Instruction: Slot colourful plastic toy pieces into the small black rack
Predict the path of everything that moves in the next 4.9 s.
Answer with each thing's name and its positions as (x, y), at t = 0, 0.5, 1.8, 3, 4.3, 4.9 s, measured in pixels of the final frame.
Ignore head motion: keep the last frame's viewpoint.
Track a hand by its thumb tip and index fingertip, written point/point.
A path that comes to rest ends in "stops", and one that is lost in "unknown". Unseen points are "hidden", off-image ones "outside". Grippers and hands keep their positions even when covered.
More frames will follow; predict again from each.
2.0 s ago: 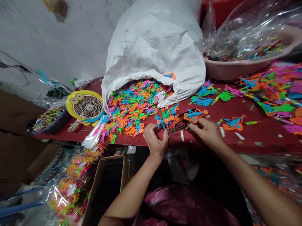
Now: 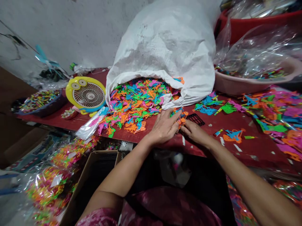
small black plastic rack: (192, 120) (189, 120) (188, 124) (189, 122) (184, 118) (183, 120)
orange and blue plastic toy: (183, 118) (181, 117) (178, 116) (179, 116) (177, 114) (176, 115)
left hand: (178, 123)/(182, 112) (176, 122)/(180, 110) (177, 124)/(175, 114) (177, 124)/(177, 118) (178, 126)/(176, 117) (178, 127)/(175, 110)
right hand: (180, 126)/(178, 126) (178, 126)/(175, 125) (175, 128)/(174, 129) (176, 129)/(173, 126) (175, 128)/(174, 131) (172, 131)/(171, 131)

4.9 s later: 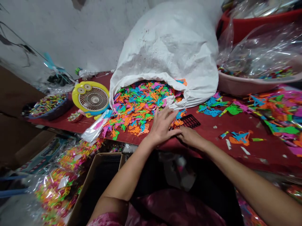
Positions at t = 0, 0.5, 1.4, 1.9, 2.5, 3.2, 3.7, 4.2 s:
small black plastic rack: (187, 122) (184, 127) (183, 128) (184, 130) (183, 130) (176, 130) (180, 131) (186, 132)
left hand: (182, 130)/(179, 113) (169, 135)/(163, 129) (162, 130)/(162, 127) (161, 127)/(162, 126) (161, 133)/(156, 122) (156, 128)/(154, 116) (172, 140)/(169, 124) (172, 127)/(173, 125)

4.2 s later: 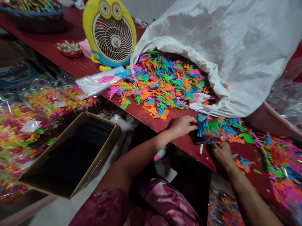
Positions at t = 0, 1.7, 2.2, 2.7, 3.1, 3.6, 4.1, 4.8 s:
small black plastic rack: (206, 139) (206, 139) (183, 131) (181, 131) (182, 131) (183, 132) (189, 129) (188, 131)
green plastic toy: (247, 137) (247, 137) (247, 137) (247, 137) (247, 137) (247, 137) (247, 137) (235, 143)
blue plastic toy: (231, 131) (231, 131) (231, 131) (229, 128) (223, 136) stops
left hand: (197, 127)/(198, 125) (202, 138)/(187, 116) (189, 123)/(191, 120) (190, 120)/(194, 116) (190, 120)/(194, 117) (189, 121)/(191, 117) stops
right hand: (208, 141)/(209, 147) (196, 143)/(192, 137) (222, 153)/(215, 144) (228, 135)/(226, 133) (233, 140)/(226, 133) (234, 140)/(228, 135) (277, 152)/(272, 149) (243, 148)/(244, 149)

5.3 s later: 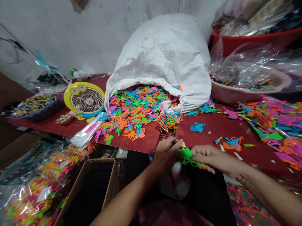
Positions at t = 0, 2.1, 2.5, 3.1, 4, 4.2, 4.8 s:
small black plastic rack: (167, 135) (175, 144) (175, 145) (176, 148) (176, 149) (178, 150) (170, 147)
green plastic toy: (188, 157) hidden (181, 129) (170, 133) (171, 130) (170, 130) hidden
left hand: (179, 150)/(181, 140) (178, 148)/(175, 144) (177, 148)/(175, 144) (178, 148)/(175, 144) (178, 149)/(176, 145) (178, 150)/(175, 145) (180, 128)/(177, 127)

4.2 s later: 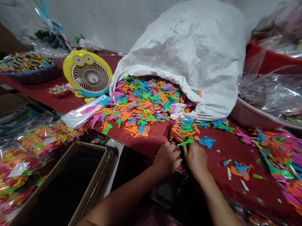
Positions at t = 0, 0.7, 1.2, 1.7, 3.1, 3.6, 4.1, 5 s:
small black plastic rack: (181, 161) (175, 156) (175, 153) (170, 151) (186, 147) (188, 146) (185, 146) (196, 147)
green plastic toy: (186, 142) hidden hidden (176, 137) hidden hidden hidden hidden
orange and blue plastic toy: (242, 170) (242, 170) (242, 170) (242, 170) hidden hidden hidden (227, 162)
green and blue plastic toy: hidden hidden hidden hidden hidden (226, 136) (214, 142) (196, 151)
left hand: (182, 161)/(180, 154) (195, 140)/(191, 138) (192, 140)/(188, 140) (170, 139)/(167, 133) (177, 142)/(162, 123) (175, 150)/(161, 131) (177, 152)/(167, 143) (180, 155)/(167, 134)
right hand: (184, 144)/(185, 146) (184, 141)/(183, 142) (182, 141)/(182, 141) (258, 164)/(255, 162) unknown

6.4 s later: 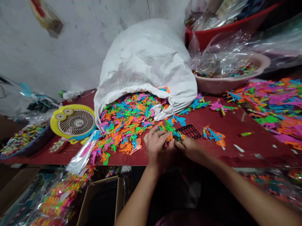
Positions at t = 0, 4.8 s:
pink plastic toy: (217, 105) (184, 125)
right hand: (176, 143)/(178, 150) (184, 134)/(182, 131)

